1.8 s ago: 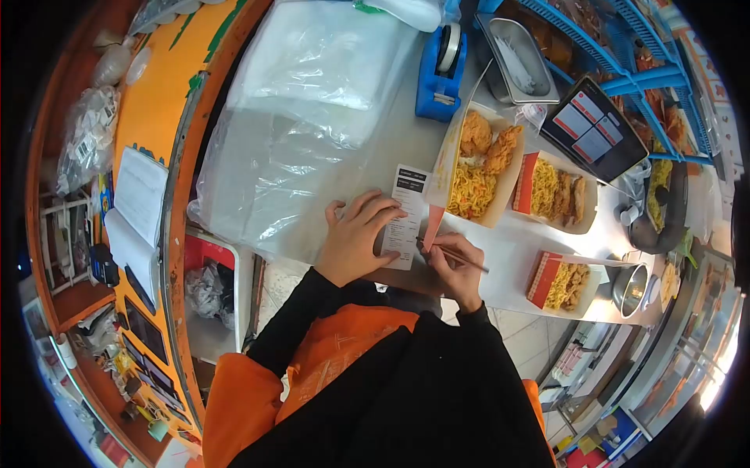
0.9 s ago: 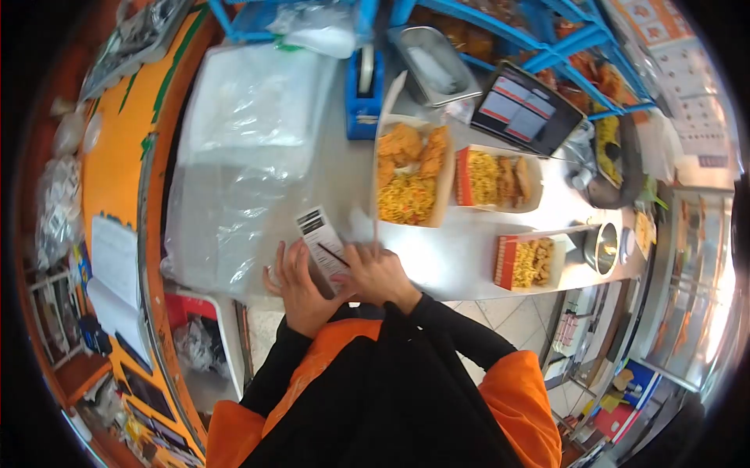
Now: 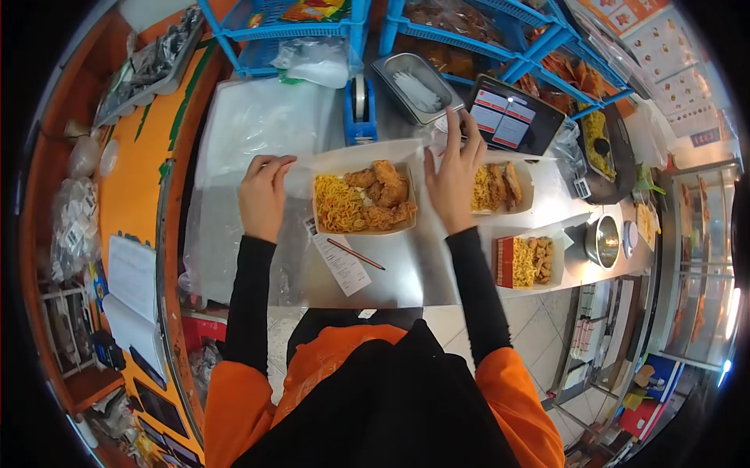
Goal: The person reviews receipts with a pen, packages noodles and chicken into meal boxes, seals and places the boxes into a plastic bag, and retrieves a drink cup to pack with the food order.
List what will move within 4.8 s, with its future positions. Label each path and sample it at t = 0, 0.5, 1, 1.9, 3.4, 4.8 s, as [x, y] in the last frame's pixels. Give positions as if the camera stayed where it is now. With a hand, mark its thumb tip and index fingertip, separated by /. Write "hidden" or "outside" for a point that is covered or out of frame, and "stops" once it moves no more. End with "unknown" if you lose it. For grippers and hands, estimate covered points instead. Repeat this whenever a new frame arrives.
brown pen: [356, 254] [356, 254] [356, 254] [356, 254] [388, 276] [334, 271]
paper order receipt: [340, 259] [340, 259] [340, 259] [340, 259] [344, 271] [384, 280]
meal box of noodles and fried chicken: [363, 199] [376, 212] [370, 211] [388, 209] [395, 209] [395, 209]
left hand: [285, 167]/[290, 160] [329, 206]/[322, 181] [334, 208]/[322, 202] [391, 248]/[403, 220] [360, 298]/[344, 250] [366, 302]/[353, 265]
right hand: [435, 157]/[451, 125] [420, 214]/[430, 200] [406, 223]/[420, 206] [374, 143]/[379, 140] [396, 280]/[397, 275] [468, 269]/[475, 271]

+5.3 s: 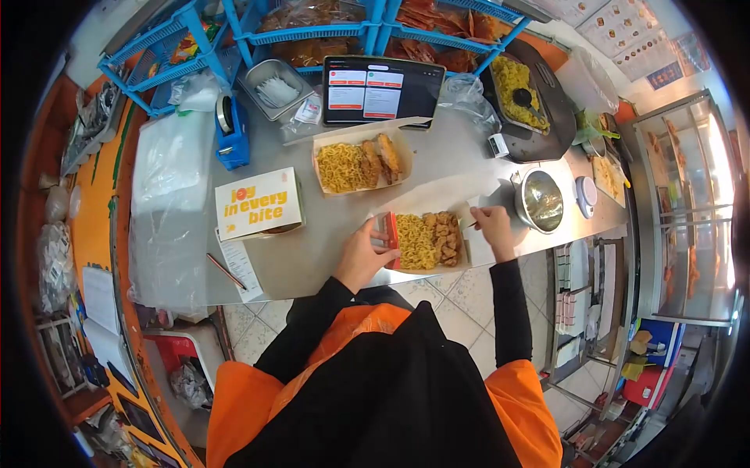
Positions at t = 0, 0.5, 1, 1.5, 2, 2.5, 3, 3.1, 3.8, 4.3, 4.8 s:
meal box of noodles and chicken bites: [427, 240] [433, 240] [433, 247] [430, 243] [422, 222] [351, 221] [252, 200] [265, 199] [258, 203] [258, 205] [265, 201]
left hand: [399, 253]/[375, 214] [362, 246]/[367, 230] [392, 255]/[386, 229] [402, 242]/[385, 223] [406, 242]/[426, 225] [329, 255]/[350, 234] [258, 242]/[256, 205] [263, 241]/[261, 205] [263, 239]/[258, 203] [262, 239]/[255, 200] [254, 235]/[263, 210]
right hand: [472, 207]/[475, 219] [485, 237]/[492, 230] [477, 261]/[481, 242] [465, 240]/[456, 234] [443, 248]/[437, 222] [391, 257]/[377, 233] [250, 204]/[245, 172] [224, 166]/[231, 153] [251, 161]/[262, 152] [251, 147]/[254, 140] [275, 223]/[299, 192]

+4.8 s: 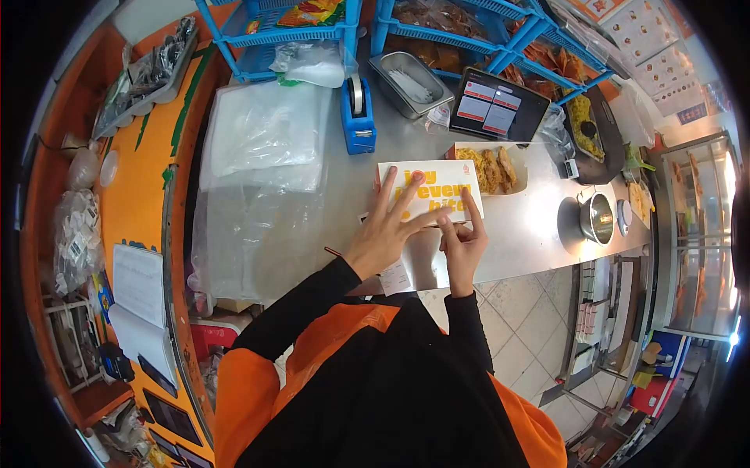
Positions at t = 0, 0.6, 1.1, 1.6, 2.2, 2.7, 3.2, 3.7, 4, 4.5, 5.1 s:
brown pen: [336, 253] [356, 265] [314, 263] [311, 225] stops
paper order receipt: [394, 274] [394, 274] [394, 274] [391, 260] [298, 235] [317, 213] [382, 165] [470, 174] [463, 177] [487, 189] [488, 184]
meal box of noodles and chicken bites: [429, 194] [429, 193] [429, 193] [429, 193] [452, 182] [474, 164] [474, 164] [467, 173] [459, 176] [480, 189] [481, 182]
left hand: [412, 226]/[441, 203] [354, 257]/[350, 240] [320, 262]/[317, 262] [385, 238]/[371, 217] [306, 240]/[277, 201] [319, 211]/[291, 168] [383, 174]/[369, 114] [440, 176]/[427, 130] [435, 191]/[420, 160] [453, 222]/[442, 211] [464, 218]/[440, 199]
right hand: [442, 217]/[464, 191] [533, 184]/[548, 173] [498, 160]/[497, 142] [492, 153]/[499, 133] [374, 240]/[394, 198] [364, 135]/[366, 140] [399, 147]/[397, 137] [511, 151]/[520, 156] [494, 147]/[508, 144] [360, 133]/[364, 140] [486, 223]/[473, 235]

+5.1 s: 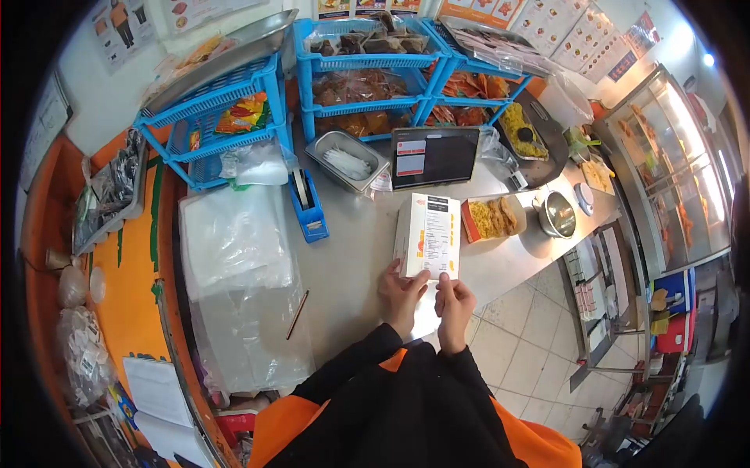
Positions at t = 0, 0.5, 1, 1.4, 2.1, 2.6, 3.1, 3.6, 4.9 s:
paper order receipt: [437, 238] [439, 236] [439, 236] [439, 236] [439, 236] [439, 236] [439, 236] [439, 236] [434, 261]
meal box of noodles and chicken bites: [431, 236] [432, 236] [432, 236] [432, 236] [432, 236] [432, 236] [432, 236] [432, 236] [431, 261]
clear plastic bag: hidden hidden [238, 237] [238, 238] [245, 197] [299, 310] [280, 344] [337, 341] [387, 252]
clear plastic bag: hidden hidden hidden hidden hidden [313, 243] [250, 232] [245, 238] [245, 238]
left hand: [425, 273]/[401, 260] [401, 267]/[376, 251] [219, 236]/[219, 239] [217, 234]/[214, 237] [217, 172]/[223, 186] [258, 306]/[274, 287] [253, 367]/[250, 361] [335, 339]/[316, 343] [398, 304]/[368, 279]
right hand: [444, 275]/[436, 287] [431, 285]/[452, 289] [413, 305]/[420, 301] [348, 299]/[350, 292] [248, 228]/[259, 181] [279, 230]/[282, 198] [249, 186]/[251, 161] [357, 316]/[349, 312] [457, 243]/[459, 218]

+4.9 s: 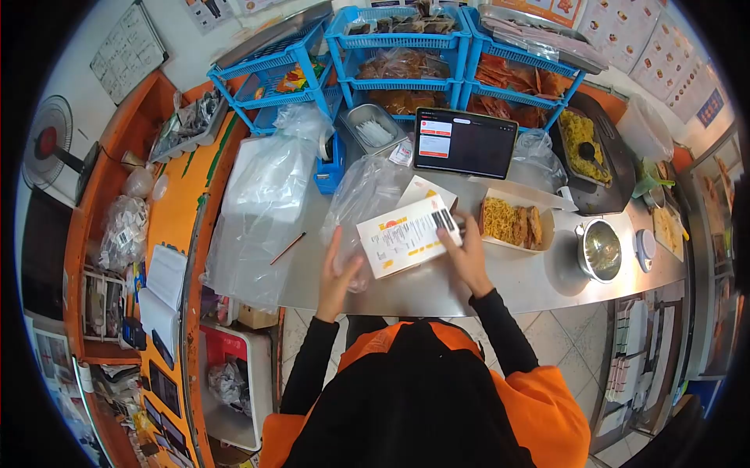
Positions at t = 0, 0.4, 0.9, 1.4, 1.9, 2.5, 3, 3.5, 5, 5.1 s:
paper order receipt: [409, 235] [412, 213] [414, 257] [436, 259] [418, 252] [390, 271] [393, 263] [374, 250] stops
meal box of noodles and fried chicken: [427, 195] [427, 241] [423, 266] [418, 292] [338, 272] hidden hidden hidden hidden hidden
meal box of noodles and chicken bites: [408, 236] [411, 215] [413, 258] [433, 259] [407, 251] [388, 271] [392, 263] [372, 253] stops
clear plastic bag: [363, 211] [376, 206] [380, 212] [337, 215] [410, 304] [379, 248] [416, 267] [393, 259] [359, 256] [359, 256]
left hand: [356, 263]/[339, 229] [392, 246]/[359, 224] [370, 265]/[353, 229] [339, 265]/[305, 225] [388, 324]/[381, 270] [335, 291]/[326, 247] [366, 270]/[352, 235] [263, 239]/[257, 199] [265, 132]/[269, 125] [260, 122]/[262, 115]
right hand: [441, 226]/[458, 204] [439, 200]/[447, 193] [443, 302]/[440, 239] [454, 303]/[464, 247] [427, 306]/[440, 233] [429, 299]/[409, 249] [487, 288]/[475, 274] [503, 233]/[495, 221] [297, 116]/[302, 116] [289, 109]/[293, 108]

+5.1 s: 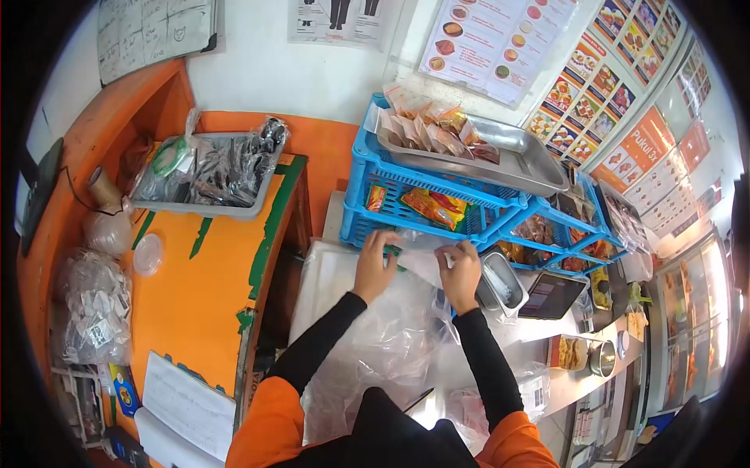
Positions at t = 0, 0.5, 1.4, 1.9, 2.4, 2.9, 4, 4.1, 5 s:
thin disposable plastic glove: [429, 257] [517, 275] [554, 328] [554, 293] [558, 391] hidden hidden hidden hidden
left hand: [390, 249]/[396, 241] [424, 261]/[412, 255] [459, 253]/[447, 251] [586, 345]/[594, 324] [513, 429]/[530, 410] [558, 464]/[569, 456] [508, 437]/[516, 411] [507, 431]/[513, 415] [520, 422]/[524, 400]
right hand: [443, 251]/[445, 249] [524, 262]/[525, 257] [542, 338]/[554, 315] [572, 284]/[560, 279] [567, 399]/[561, 392] [444, 431]/[436, 423] [587, 422]/[585, 403] [590, 425]/[593, 398] [534, 417]/[527, 404]

